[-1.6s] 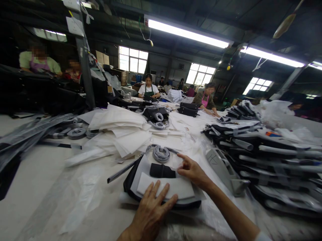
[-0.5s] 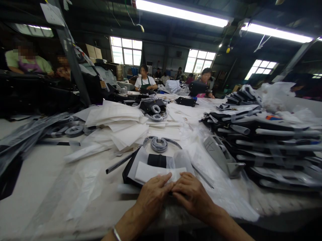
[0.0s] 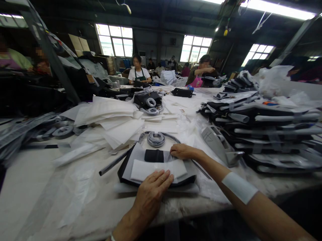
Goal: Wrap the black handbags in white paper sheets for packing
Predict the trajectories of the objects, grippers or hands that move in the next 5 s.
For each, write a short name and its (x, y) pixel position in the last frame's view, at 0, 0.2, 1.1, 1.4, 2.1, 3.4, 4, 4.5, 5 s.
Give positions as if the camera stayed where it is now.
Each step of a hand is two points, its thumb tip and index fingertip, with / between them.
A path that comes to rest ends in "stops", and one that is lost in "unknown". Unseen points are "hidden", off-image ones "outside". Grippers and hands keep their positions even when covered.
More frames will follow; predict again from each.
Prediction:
translucent white paper strip: (170, 159) (170, 160) (174, 182) (173, 176) (170, 171) (171, 172) (171, 171) (172, 174) (171, 172)
left hand: (161, 185)/(174, 177) (162, 186)/(175, 179) (162, 187)/(175, 181) (166, 188)/(176, 182) (165, 192)/(176, 182) (165, 193)/(175, 185) (164, 187)/(167, 180) (165, 188)/(174, 186) (163, 193)/(175, 187)
right hand: (172, 153)/(171, 156) (175, 149)/(172, 151) (191, 220)/(182, 223) (186, 194)/(175, 195) (177, 157)/(171, 158) (179, 160)/(168, 157) (173, 190)/(167, 190) (183, 192)/(172, 194) (179, 194)/(171, 198)

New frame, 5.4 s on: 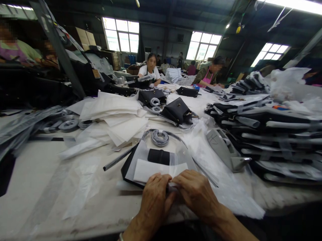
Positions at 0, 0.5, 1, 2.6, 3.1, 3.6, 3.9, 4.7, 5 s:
left hand: (172, 188)/(173, 181) (172, 176)/(172, 166) (177, 195)/(180, 184) (173, 193)/(180, 183) (171, 193)/(180, 184) (172, 193)/(182, 184) (172, 194)/(181, 184) (172, 189)/(178, 183) (173, 191)/(178, 183)
right hand: (177, 180)/(173, 186) (175, 171)/(177, 174) (174, 172)/(178, 172) (233, 148)/(234, 156) (245, 149)/(247, 153) unknown

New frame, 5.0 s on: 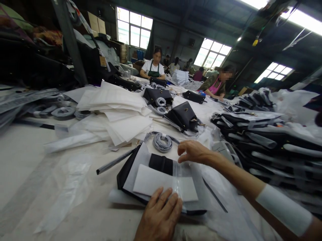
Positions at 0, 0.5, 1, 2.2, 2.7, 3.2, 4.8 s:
black handbag with white padding sheets: (161, 179) (158, 178) (158, 179) (162, 182) (165, 181) (162, 179) (154, 163)
translucent white paper strip: (177, 182) (177, 185) (177, 175) (180, 183) (184, 183) (182, 181) (166, 157)
left hand: (177, 212)/(183, 201) (180, 215)/(185, 201) (143, 184)/(146, 174) (136, 210)/(144, 205) (138, 213)/(148, 200) (135, 208)/(148, 193) (120, 185)/(123, 170)
right hand: (179, 164)/(179, 157) (177, 175)/(172, 173) (175, 190)/(169, 177) (152, 204)/(144, 190) (155, 203)/(145, 190) (145, 213)/(145, 189) (199, 147)/(201, 151)

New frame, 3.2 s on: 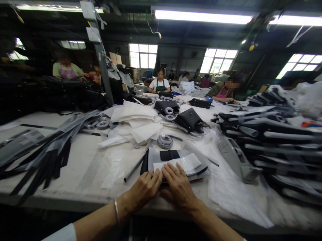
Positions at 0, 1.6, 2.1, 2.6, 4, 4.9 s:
black handbag with white padding sheets: (172, 163) (165, 152) hidden hidden (165, 145) (161, 144)
translucent white paper strip: (187, 165) (174, 148) hidden hidden (173, 142) (169, 139)
translucent white paper strip: hidden (202, 151) (202, 150) (200, 149) (195, 163) (174, 171)
left hand: (155, 181)/(162, 172) (144, 164)/(145, 155) unknown
right hand: (161, 185)/(160, 169) (202, 142)/(204, 146) (203, 139)/(204, 142) (201, 139)/(199, 138) (193, 161)/(191, 162) (166, 151)/(163, 147)

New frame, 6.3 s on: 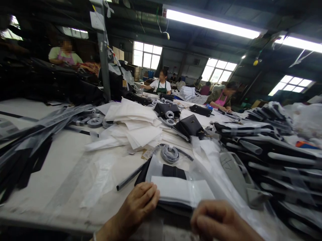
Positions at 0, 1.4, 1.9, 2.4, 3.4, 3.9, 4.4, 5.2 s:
black handbag with white padding sheets: (175, 185) (173, 181) (181, 179) (184, 178) stops
translucent white paper strip: (193, 192) (197, 188) (200, 184) (202, 183) (198, 183) (199, 183) (198, 184) hidden
translucent white paper strip: hidden (165, 155) (167, 175) (170, 186) (169, 178) (169, 177) (167, 186) (168, 178)
left hand: (153, 203)/(162, 194) (162, 196)/(168, 189) (159, 195)/(168, 185) (159, 189)/(170, 181) (161, 199)/(168, 187) (161, 194)/(168, 184) (163, 197)/(171, 192) (163, 183)/(165, 188)
right hand: (194, 215)/(192, 225) (165, 159)/(167, 161) (172, 197)/(165, 195) outside/(179, 235) (177, 201)/(168, 201) (176, 202)/(167, 202) (161, 240)/outside (168, 176)/(168, 178)

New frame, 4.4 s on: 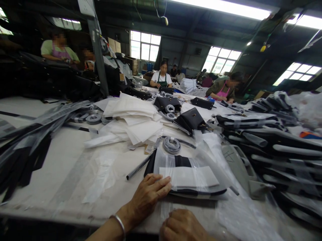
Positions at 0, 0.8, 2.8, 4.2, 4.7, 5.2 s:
black handbag with white padding sheets: (184, 174) (185, 174) (185, 173) (181, 175) (177, 172) (179, 170)
translucent white paper strip: (169, 181) (170, 173) (172, 169) (171, 180) (170, 171) (172, 169)
left hand: (165, 191)/(173, 186) (164, 177)/(167, 183) (174, 193)/(177, 183) (167, 194)/(174, 185) (174, 189)/(174, 185) (170, 190)/(176, 181)
right hand: (163, 233)/(167, 238) (169, 170)/(170, 172) (276, 191)/(278, 196) (168, 178)/(169, 172) (166, 162)/(163, 142) (166, 172)/(162, 158)

